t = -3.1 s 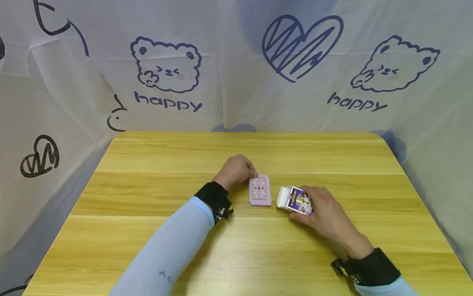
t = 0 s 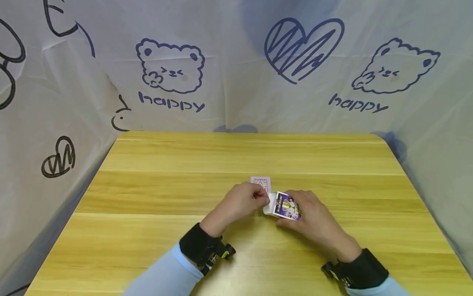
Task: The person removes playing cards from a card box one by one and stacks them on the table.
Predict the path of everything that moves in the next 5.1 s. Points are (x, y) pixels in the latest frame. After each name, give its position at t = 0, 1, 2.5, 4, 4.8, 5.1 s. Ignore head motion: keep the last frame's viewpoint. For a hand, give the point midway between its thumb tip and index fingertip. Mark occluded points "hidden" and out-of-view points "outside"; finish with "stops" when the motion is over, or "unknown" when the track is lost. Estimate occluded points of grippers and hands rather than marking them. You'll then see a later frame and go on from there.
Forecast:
purple playing card box: (287, 206) (274, 214) (281, 206) (300, 203) stops
pink-backed playing card: hidden hidden (262, 201) (260, 187) stops
left hand: (264, 198) (258, 212) (253, 199) (255, 173) stops
right hand: (278, 204) (265, 212) (272, 205) (291, 200) stops

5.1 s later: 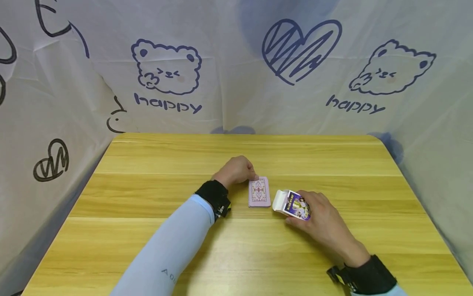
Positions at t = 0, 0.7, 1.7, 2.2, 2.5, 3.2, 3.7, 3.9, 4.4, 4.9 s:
purple playing card box: (296, 206) (297, 206) (293, 205) (281, 209) (275, 213) (278, 210) (279, 209) (281, 208) (283, 206) (290, 203)
pink-backed playing card: hidden hidden hidden hidden hidden (260, 207) (260, 205) (260, 204) (262, 200) (253, 183)
left hand: (252, 178) (252, 178) (257, 178) (261, 206) (258, 211) (255, 204) (252, 201) (251, 199) (252, 197) (239, 178)
right hand: (287, 203) (287, 204) (283, 203) (273, 208) (268, 211) (270, 209) (271, 208) (273, 207) (274, 206) (282, 203)

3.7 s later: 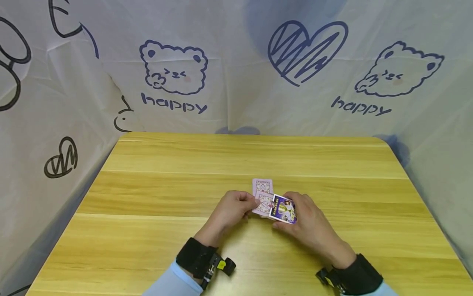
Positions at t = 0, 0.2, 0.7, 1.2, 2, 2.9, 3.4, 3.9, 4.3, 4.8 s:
purple playing card box: (283, 209) (285, 208) (286, 206) (294, 203) (301, 205) (301, 204) (302, 204) (301, 205) (301, 205) (298, 202)
pink-backed playing card: (264, 205) (264, 204) (266, 201) (261, 184) (265, 187) (265, 189) (264, 193) (264, 193) (264, 193) (262, 187)
left hand: (256, 201) (255, 199) (256, 197) (243, 178) (258, 172) (259, 177) (258, 178) (256, 178) (256, 178) (256, 170)
right hand: (275, 208) (276, 207) (278, 206) (286, 203) (293, 203) (294, 203) (293, 203) (293, 203) (293, 203) (289, 200)

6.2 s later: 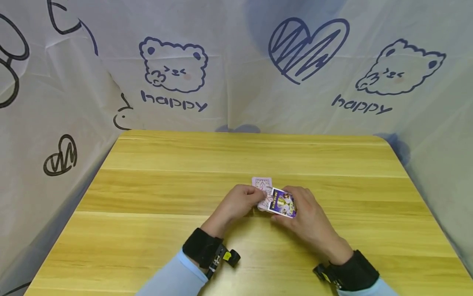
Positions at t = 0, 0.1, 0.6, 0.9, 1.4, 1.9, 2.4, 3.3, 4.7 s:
purple playing card box: (282, 202) (283, 202) (285, 199) (294, 194) (300, 195) (301, 195) (300, 195) (300, 195) (294, 199)
pink-backed playing card: (266, 198) (266, 198) (267, 192) (258, 175) (257, 185) (262, 186) stops
left hand: (262, 197) (262, 196) (258, 188) (243, 172) (250, 169) (257, 171) (257, 173) (255, 177) (259, 177)
right hand: (274, 201) (275, 201) (278, 197) (287, 193) (292, 193) (293, 193) (293, 193) (292, 193) (286, 197)

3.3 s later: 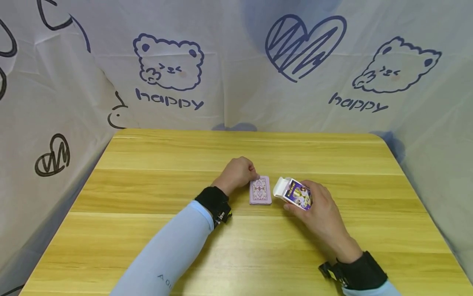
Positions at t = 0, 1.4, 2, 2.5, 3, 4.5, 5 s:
purple playing card box: (297, 194) (292, 197) (281, 205) (279, 209) (280, 209) (298, 202) (298, 202)
pink-backed playing card: hidden hidden hidden hidden (263, 207) (258, 184) (260, 186)
left hand: (253, 176) (256, 176) (262, 203) (261, 208) (259, 207) (253, 170) (255, 172)
right hand: (289, 191) (284, 196) (272, 204) (271, 209) (271, 209) (288, 201) (288, 201)

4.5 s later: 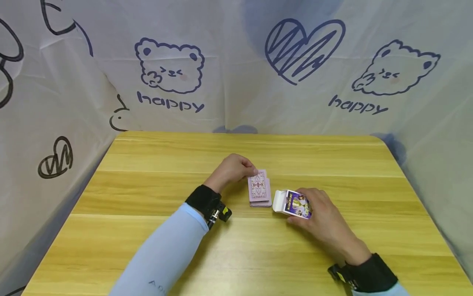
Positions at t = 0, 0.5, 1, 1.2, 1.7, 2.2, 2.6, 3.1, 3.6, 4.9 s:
purple playing card box: (298, 204) (298, 204) (298, 204) (297, 204) (298, 204) (299, 205) (298, 204) (298, 204) (284, 207) (275, 213)
left hand: (253, 171) (255, 173) (256, 174) (255, 175) (255, 177) (256, 178) (254, 178) (253, 173) (256, 188) (251, 209)
right hand: (288, 203) (288, 203) (288, 203) (288, 203) (288, 203) (288, 203) (288, 203) (288, 203) (275, 206) (267, 211)

